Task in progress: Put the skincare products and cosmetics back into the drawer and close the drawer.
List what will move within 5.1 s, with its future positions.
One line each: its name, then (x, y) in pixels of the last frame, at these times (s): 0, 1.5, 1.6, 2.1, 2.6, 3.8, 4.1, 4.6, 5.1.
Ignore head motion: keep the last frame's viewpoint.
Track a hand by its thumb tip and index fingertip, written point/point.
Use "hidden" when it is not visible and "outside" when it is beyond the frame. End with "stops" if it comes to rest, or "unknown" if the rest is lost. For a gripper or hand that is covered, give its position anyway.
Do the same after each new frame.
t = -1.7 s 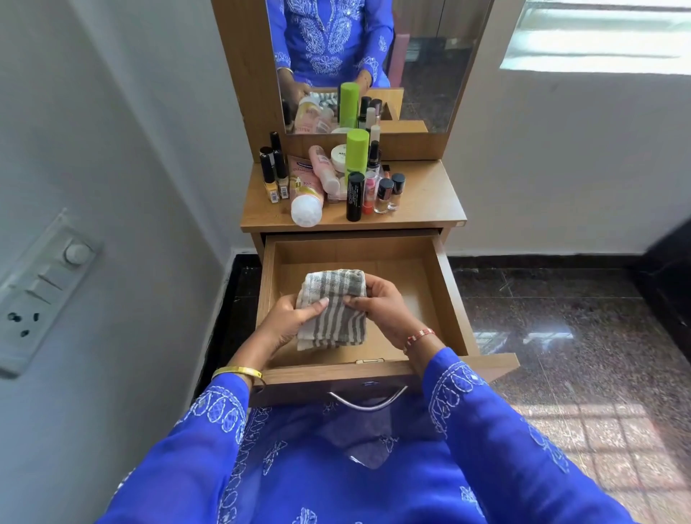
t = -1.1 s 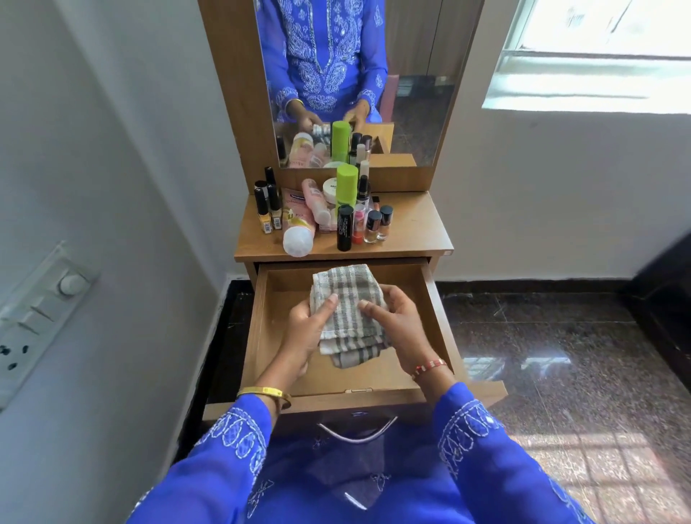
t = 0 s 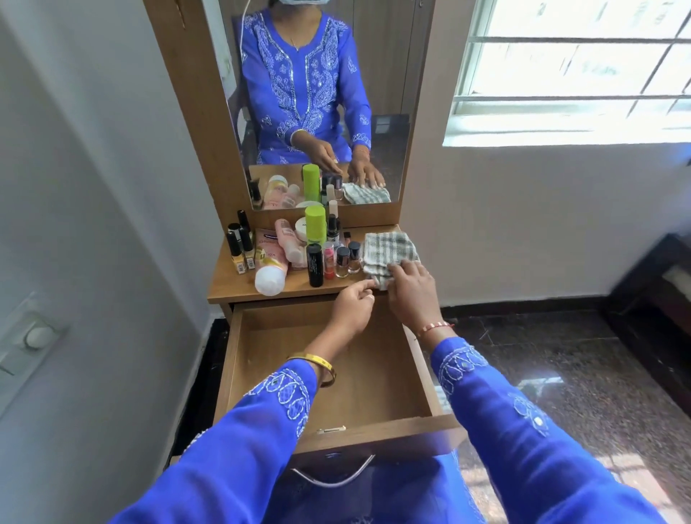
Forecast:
striped grey and white rag: (389, 255) (384, 241) stops
black lipstick tube: (315, 265) (315, 260) (314, 260) (312, 310) (326, 349) (326, 356) (334, 356) (385, 326) (385, 326)
pink lip balm: (329, 260) (329, 267) (330, 266) (343, 308) (386, 314) stops
left hand: (368, 294)/(373, 281) (320, 264)/(306, 241) (321, 261)/(309, 243) (309, 304)/(296, 288) (325, 348)/(319, 330) (325, 352)/(308, 320) (331, 353)/(316, 318) (321, 354)/(329, 342) (322, 352)/(330, 344)
right hand: (394, 285)/(392, 272) (331, 249)/(325, 238) (329, 252)/(325, 242) (352, 306)/(352, 299) (388, 315)/(388, 313) (326, 354)/(323, 338) (334, 348)/(333, 333) (392, 326)/(387, 317) (399, 326)/(393, 312)

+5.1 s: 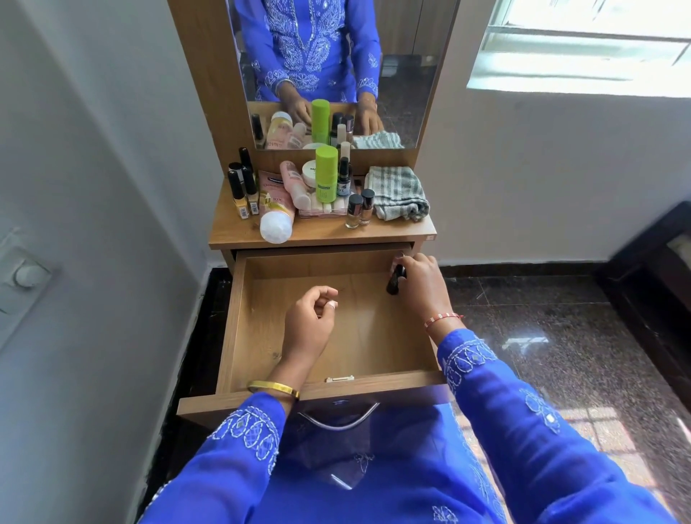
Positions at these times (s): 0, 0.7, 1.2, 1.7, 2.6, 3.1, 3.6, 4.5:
nude nail polish with dark cap: (353, 211) (353, 211) (355, 207) (351, 218) (341, 289) (270, 272) (237, 282) (251, 287)
nude nail polish with dark cap: (366, 206) (366, 206) (378, 214) (386, 238) (376, 268) (322, 268) (265, 273) hidden
left hand: (330, 303)/(338, 296) (347, 234)/(351, 223) (362, 216)/(347, 194) (355, 220)/(343, 206) (346, 295)/(339, 278) (271, 273)/(261, 259) (236, 286)/(227, 267) (252, 291)/(214, 259)
right hand: (409, 281)/(403, 266) (381, 209)/(367, 176) (386, 220)/(378, 203) (390, 236)/(393, 222) (381, 262)/(378, 257) (327, 266)/(331, 256) (269, 278)/(263, 267) (258, 286)/(245, 272)

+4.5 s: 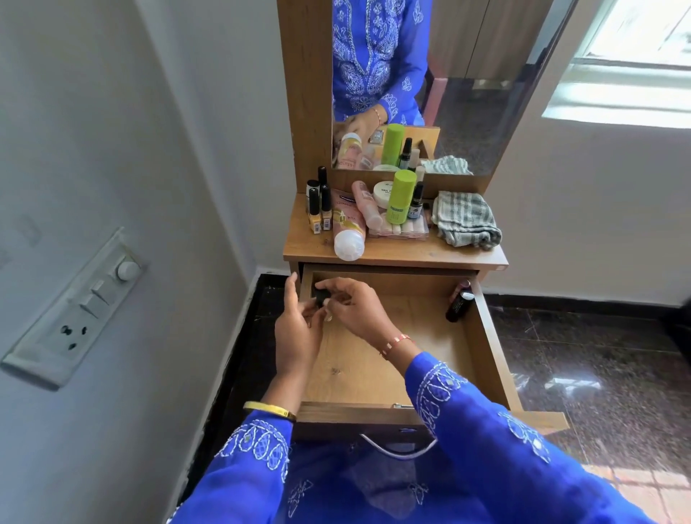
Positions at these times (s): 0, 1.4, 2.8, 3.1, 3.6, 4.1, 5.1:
nude nail polish with dark cap: (323, 301) (333, 291) stops
small pink bottle with pale cap: (366, 205) (366, 205) (359, 222) (351, 280) (309, 279) (308, 287) (340, 310)
pink Vaseline lotion tube: (348, 223) (348, 223) (348, 223) (348, 223) (348, 212) (352, 208) (368, 307)
left hand: (323, 306)/(291, 271) (310, 309)/(316, 287) (320, 303)/(322, 282) (357, 287)/(338, 254) (323, 281)/(317, 276) (321, 285)/(316, 283) (348, 306)/(364, 300)
right hand: (330, 301)/(318, 286) (377, 250)/(372, 258) (383, 246)/(387, 240) (377, 261)/(374, 258) (328, 248)/(349, 221) (346, 237)/(365, 205) (385, 300)/(397, 265)

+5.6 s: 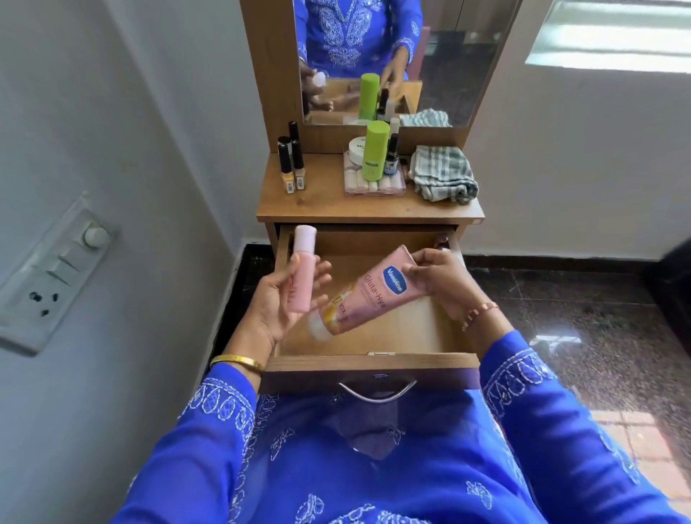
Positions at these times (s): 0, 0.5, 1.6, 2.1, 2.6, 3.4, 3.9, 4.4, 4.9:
small pink bottle with pale cap: (302, 270) (304, 278) (392, 286) (417, 343) (424, 347) (414, 336) stops
pink Vaseline lotion tube: (366, 294) (347, 329) (353, 338) (353, 338) (353, 339) (341, 340) stops
yellow nail polish with black cap: (286, 170) (286, 170) (286, 170) (286, 170) (286, 170) (286, 170) (288, 170) (290, 179) (298, 239)
beige nail polish with black cap: (298, 166) (298, 166) (298, 166) (298, 166) (298, 166) (298, 166) (301, 168) (307, 182) (326, 233)
left hand: (310, 254)/(325, 259) (307, 267)/(312, 266) (346, 328)/(342, 304) (339, 337)/(344, 312) (347, 326)/(348, 311) (279, 174)/(287, 170) (279, 158)/(275, 138) (285, 161)/(280, 150) (289, 227)/(289, 211)
right hand: (403, 267)/(404, 267) (392, 319)/(384, 303) (394, 272)/(390, 271) (423, 335)/(405, 334) (412, 329)/(408, 332) (336, 172)/(328, 163) (310, 157)/(299, 140) (314, 167)/(304, 152) (337, 222)/(334, 209)

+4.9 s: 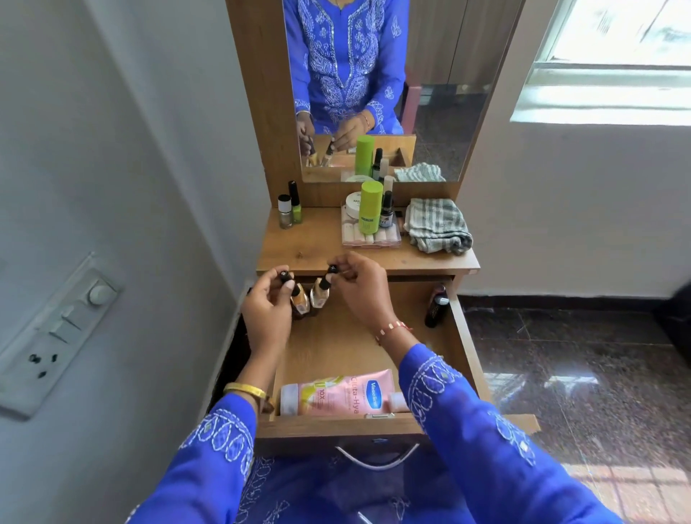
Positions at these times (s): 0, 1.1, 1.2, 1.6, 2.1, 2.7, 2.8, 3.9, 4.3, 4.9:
yellow nail polish with black cap: (296, 294) (294, 321) stops
beige nail polish with black cap: (323, 287) (309, 318) stops
silver nail polish with white and black cap: (285, 212) (285, 212) (285, 212) (285, 212) (285, 212) (282, 202) (282, 201) (284, 219) (274, 252) (288, 299)
green nail polish with black cap: (295, 203) (295, 203) (295, 203) (295, 203) (295, 203) (291, 206) (293, 206) (300, 228) (318, 266) (324, 318)
left hand: (287, 282)/(287, 268) (288, 315)/(289, 299) (288, 314)/(290, 298) (281, 314)/(285, 290) (272, 223)/(276, 203) (282, 206)/(283, 188) (281, 208)/(279, 186) (286, 220)/(287, 206) (270, 250)/(266, 234) (283, 299)/(277, 282)
right hand: (333, 278)/(330, 265) (315, 308)/(305, 298) (312, 310)/(303, 300) (302, 300)/(303, 293) (302, 216)/(301, 209) (303, 211)/(286, 177) (304, 212)/(289, 177) (309, 217)/(307, 209) (327, 259)/(330, 251) (327, 313)/(324, 302)

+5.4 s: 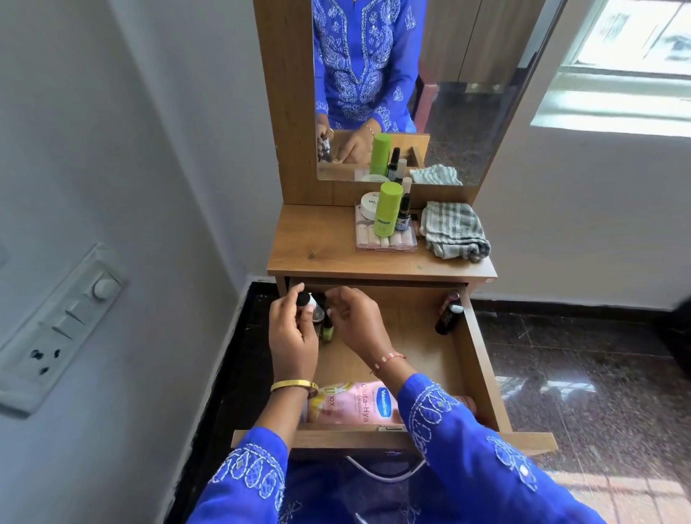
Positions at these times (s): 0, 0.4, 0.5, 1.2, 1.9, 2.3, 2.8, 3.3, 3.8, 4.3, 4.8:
silver nail polish with white and black cap: (311, 307) (316, 305) (323, 307) (343, 303) (335, 304) (339, 304) (339, 304) hidden hidden hidden hidden
lime green bottle: (388, 210) (388, 210) (388, 210) (388, 210) (388, 210) (388, 210) (388, 210) (384, 214) (375, 219) (364, 242) (358, 268)
small dark bottle with black cap: (403, 214) (403, 214) (403, 214) (403, 214) (403, 214) (403, 214) hidden hidden hidden (403, 202) (402, 232)
left hand: (305, 303)/(299, 284) (314, 304)/(293, 279) (314, 304)/(299, 279) (283, 306)/(286, 291) (287, 307)/(292, 293) (309, 300)/(316, 291) (336, 239)/(343, 233) (364, 225)/(372, 215) (390, 235)/(376, 210) (383, 247)/(367, 236) (377, 272)/(363, 261)
right hand: (334, 311)/(328, 293) (324, 312)/(317, 292) (328, 314)/(324, 294) (348, 306)/(350, 294) (348, 309)/(342, 299) (362, 290)/(356, 281) (392, 220)/(386, 204) (385, 213)/(396, 187) (383, 205)/(395, 197) (416, 219)/(409, 185) (419, 224)/(417, 209)

